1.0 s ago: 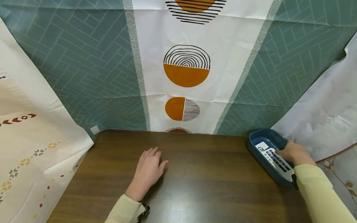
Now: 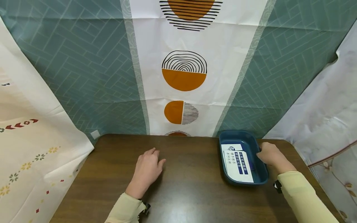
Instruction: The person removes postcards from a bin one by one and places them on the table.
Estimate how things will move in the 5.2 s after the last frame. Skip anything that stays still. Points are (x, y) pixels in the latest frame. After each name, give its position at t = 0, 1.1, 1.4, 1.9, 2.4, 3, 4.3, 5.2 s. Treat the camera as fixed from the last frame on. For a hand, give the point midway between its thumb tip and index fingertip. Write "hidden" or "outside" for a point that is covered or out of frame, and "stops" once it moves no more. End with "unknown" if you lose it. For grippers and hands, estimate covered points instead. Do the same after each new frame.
dark blue plastic bin: (243, 157) (231, 158) (232, 157) (232, 157) (232, 157) (232, 157) (237, 158) (237, 158)
white postcard with blue stripes: (239, 166) (239, 166) (239, 166) (227, 164) (230, 162) (231, 158) (209, 139) (198, 149)
left hand: (160, 157) (204, 149) (225, 157) (227, 162) (226, 163) (222, 156) (197, 141) (188, 154)
right hand: (260, 155) (249, 159) (248, 158) (247, 158) (247, 156) (247, 156) (253, 158) (253, 160)

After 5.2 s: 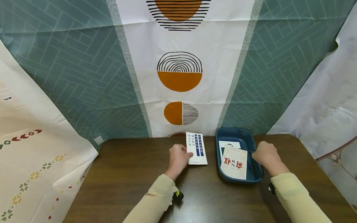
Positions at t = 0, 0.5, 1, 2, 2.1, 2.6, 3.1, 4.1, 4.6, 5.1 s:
cream postcard with large red characters: (234, 163) (234, 163) (234, 163) (234, 163) (234, 163) (234, 163) (239, 161) (239, 162) (240, 161) (240, 158)
left hand: (189, 154) (192, 159) (191, 159) (200, 148) (205, 147) (231, 155) (236, 164) (231, 161) (231, 158) (231, 158)

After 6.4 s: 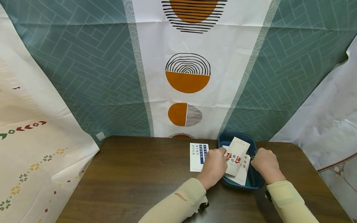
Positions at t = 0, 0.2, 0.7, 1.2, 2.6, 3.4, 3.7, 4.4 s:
cream postcard with large red characters: (236, 157) (230, 150) (203, 139) (190, 141) (191, 155) stops
left hand: (226, 156) (221, 150) (195, 141) (182, 142) (182, 157) stops

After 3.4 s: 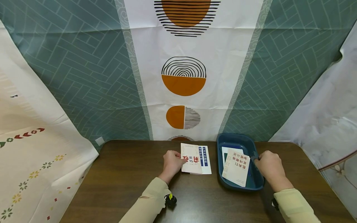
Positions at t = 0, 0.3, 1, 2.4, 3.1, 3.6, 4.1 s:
left hand: (183, 160) (182, 160) (183, 160) (209, 149) (235, 164) (235, 170) (235, 176)

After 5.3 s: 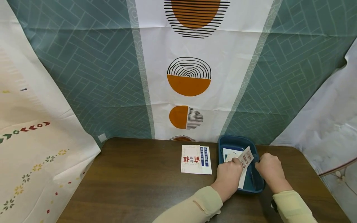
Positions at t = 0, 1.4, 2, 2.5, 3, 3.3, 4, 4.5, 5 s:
cream postcard with three lines of red text: (244, 161) (209, 138) (187, 133) (184, 141) (183, 147) (185, 153) (186, 157) stops
left hand: (234, 166) (199, 145) (178, 141) (175, 148) (174, 155) (176, 159) (177, 162) (176, 165) (179, 158)

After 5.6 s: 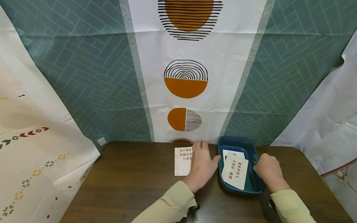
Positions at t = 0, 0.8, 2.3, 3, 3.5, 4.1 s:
cream postcard with two lines of red text: (235, 171) (236, 167) (244, 171) (243, 167) (234, 158) (221, 147)
left hand: (213, 150) (244, 174) (235, 169) (235, 170) (227, 160) (213, 150)

